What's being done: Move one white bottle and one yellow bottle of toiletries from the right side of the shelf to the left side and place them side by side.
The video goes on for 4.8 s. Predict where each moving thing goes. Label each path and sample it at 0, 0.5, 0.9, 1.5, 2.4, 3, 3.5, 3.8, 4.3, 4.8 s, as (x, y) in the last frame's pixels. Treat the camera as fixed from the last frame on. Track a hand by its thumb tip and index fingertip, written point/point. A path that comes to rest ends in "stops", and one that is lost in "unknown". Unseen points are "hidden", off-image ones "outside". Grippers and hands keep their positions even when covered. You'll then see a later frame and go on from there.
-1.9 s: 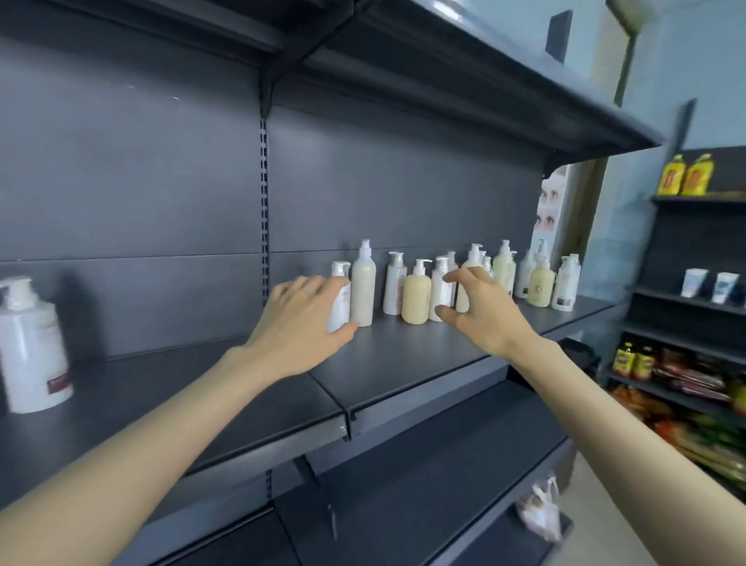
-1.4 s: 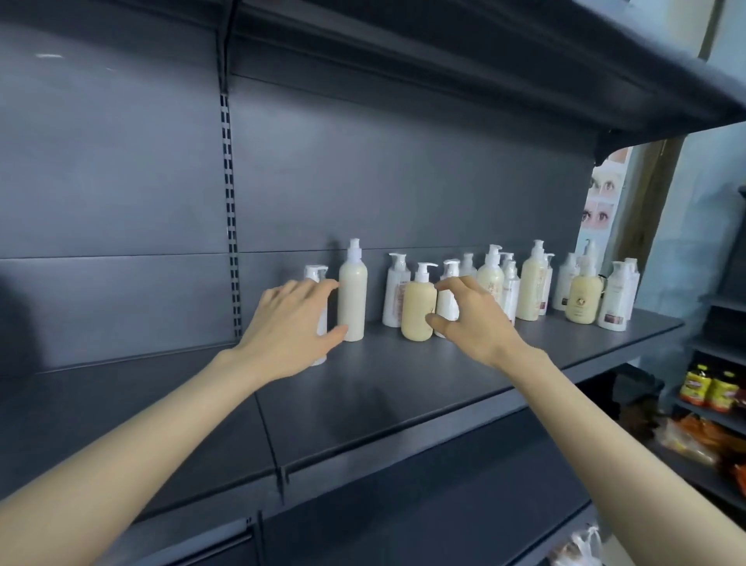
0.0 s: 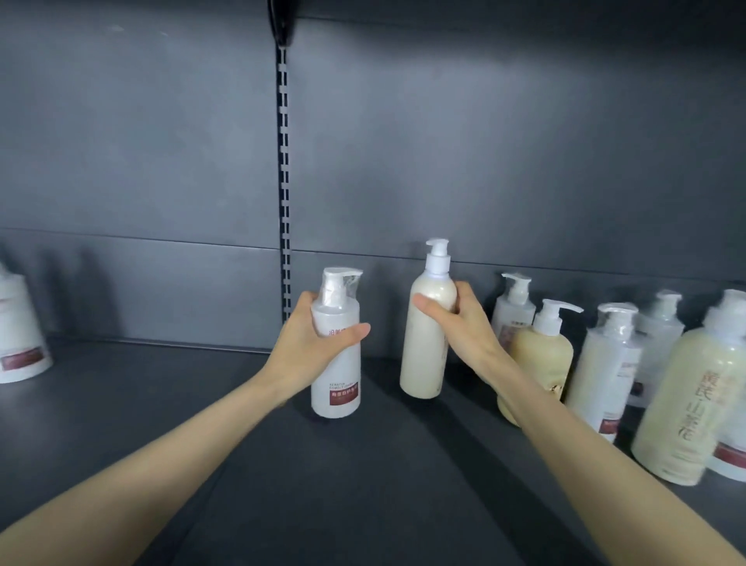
white pump bottle with red label: (337, 352) (123, 392) outside outside outside outside stops
tall cream pump bottle: (428, 327) (280, 337) outside outside outside outside outside outside outside outside
left hand: (368, 326)/(340, 303) (179, 329)/(147, 304) outside outside outside outside outside outside outside outside
right hand: (415, 294)/(431, 292) (267, 267)/(298, 277) outside outside outside outside outside outside outside outside

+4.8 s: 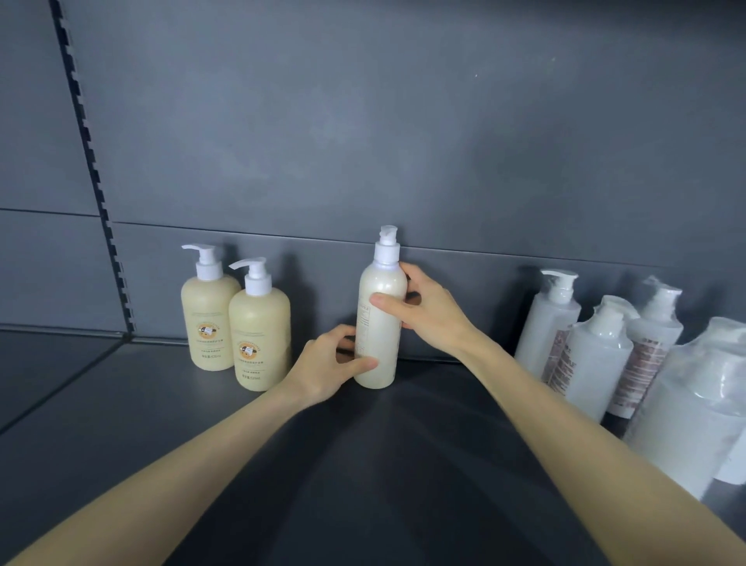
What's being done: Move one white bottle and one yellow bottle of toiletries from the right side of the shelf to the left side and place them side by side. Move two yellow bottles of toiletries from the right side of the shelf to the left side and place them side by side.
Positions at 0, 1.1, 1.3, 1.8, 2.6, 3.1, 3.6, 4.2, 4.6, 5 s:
left hand: (375, 359)/(369, 336) outside unknown
right hand: (371, 295)/(379, 266) outside unknown

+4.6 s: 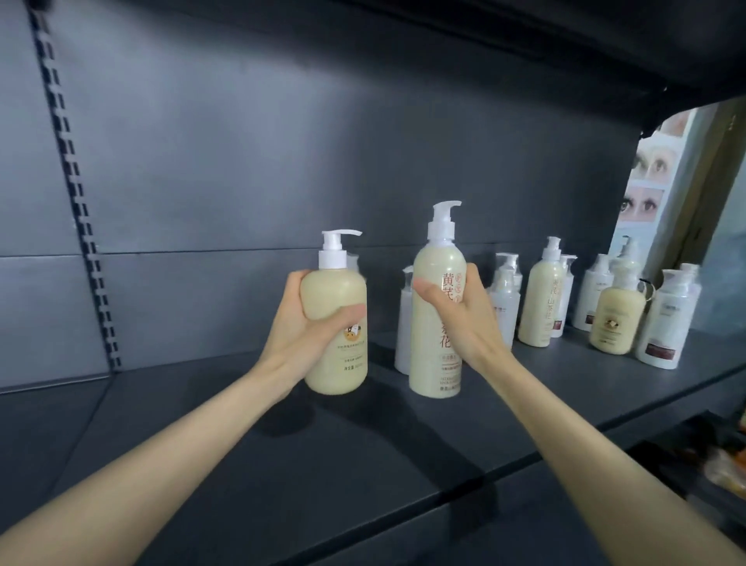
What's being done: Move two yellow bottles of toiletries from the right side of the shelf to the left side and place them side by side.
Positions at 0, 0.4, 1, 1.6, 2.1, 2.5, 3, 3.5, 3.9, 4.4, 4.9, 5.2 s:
squat yellow pump bottle: (335, 324) (194, 362) hidden hidden hidden hidden outside outside outside outside outside outside
tall cream pump bottle: (438, 312) (314, 329) hidden hidden hidden hidden hidden hidden hidden hidden hidden hidden
left hand: (365, 311)/(333, 280) (214, 336)/(161, 306) unknown
right hand: (418, 277)/(435, 277) (273, 286)/(304, 283) unknown

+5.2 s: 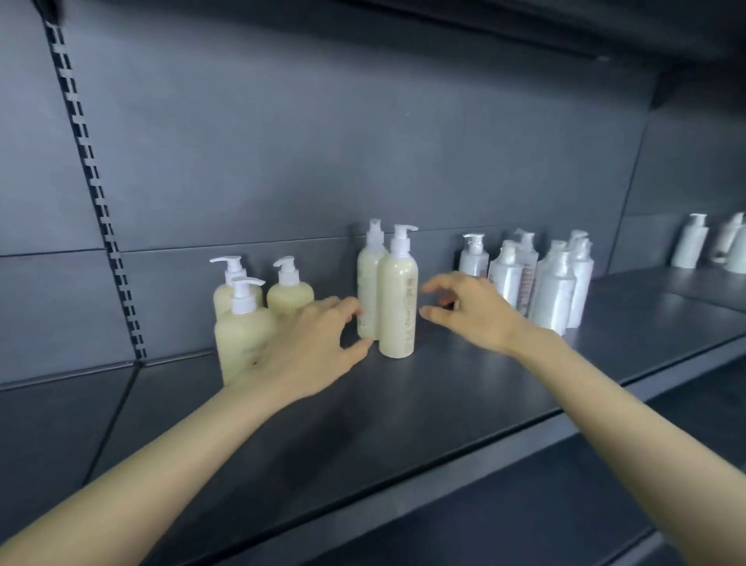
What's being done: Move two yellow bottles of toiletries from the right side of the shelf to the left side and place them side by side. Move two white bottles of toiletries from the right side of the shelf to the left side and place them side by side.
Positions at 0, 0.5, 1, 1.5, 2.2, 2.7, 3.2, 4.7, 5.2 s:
white pump bottle with red label: hidden (742, 247) (742, 247) (742, 247) (742, 247) (742, 247) (745, 247) outside (733, 273)
white pump bottle with red label: hidden hidden hidden outside outside outside outside outside (719, 259)
left hand: (373, 332)/(364, 307) (633, 284)/(620, 238) outside outside outside outside outside/(731, 231) outside (729, 256)/(703, 255)
right hand: (420, 309)/(418, 290) (690, 280)/(689, 252) outside outside outside outside outside outside (724, 238)/(701, 236)

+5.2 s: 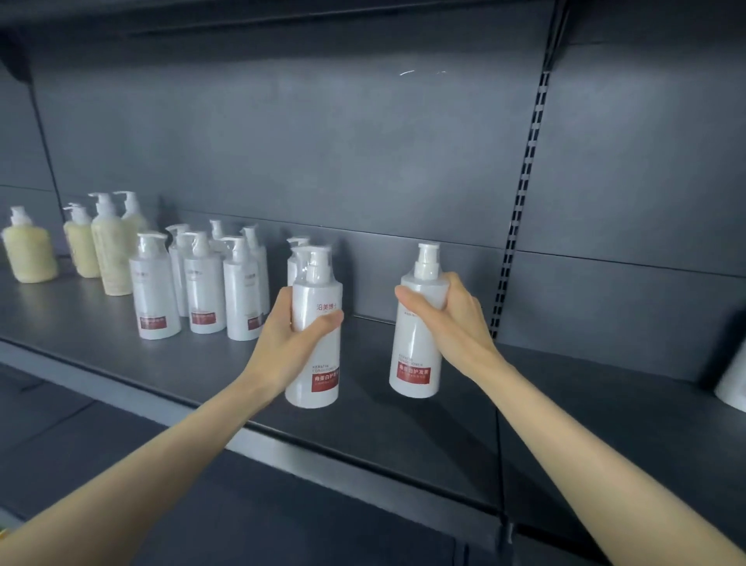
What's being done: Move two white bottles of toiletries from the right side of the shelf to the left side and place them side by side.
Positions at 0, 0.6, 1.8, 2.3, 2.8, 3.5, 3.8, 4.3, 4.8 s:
white pump bottle with red label: (315, 335) (293, 305) stops
white pump bottle with red label: (418, 329) (351, 300) (349, 289) stops
left hand: (343, 310)/(322, 297) (312, 291)/(299, 279) (277, 323)/(274, 315) (348, 311)/(357, 283) (681, 401)/(684, 321) outside outside outside outside
right hand: (400, 288)/(418, 283) (334, 273)/(357, 269) (343, 292)/(377, 281) (438, 308)/(466, 283) outside outside outside outside outside

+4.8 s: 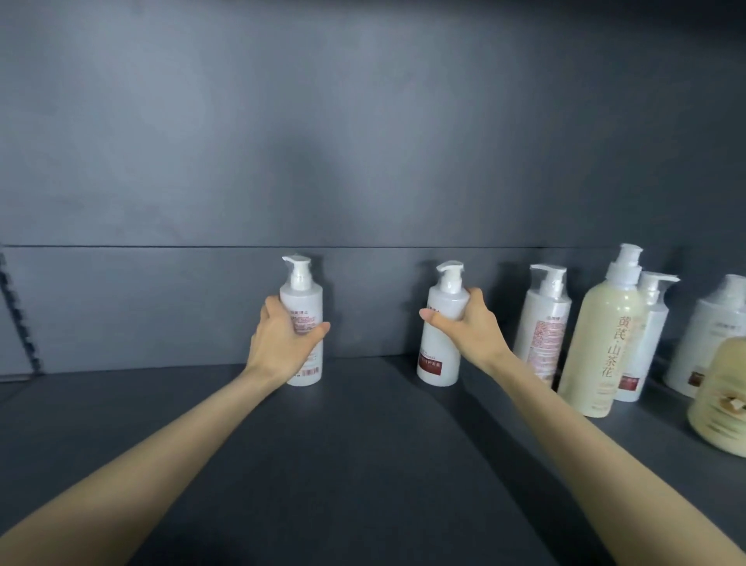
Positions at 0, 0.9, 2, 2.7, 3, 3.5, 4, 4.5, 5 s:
white pump bottle with red label: (302, 327) (334, 345) hidden hidden hidden outside outside outside hidden
white pump bottle with red label: (443, 329) (511, 352) hidden hidden outside outside outside hidden hidden
left hand: (329, 322)/(291, 310) (369, 315)/(340, 301) unknown
right hand: (422, 308)/(451, 294) (484, 289)/(508, 289) unknown

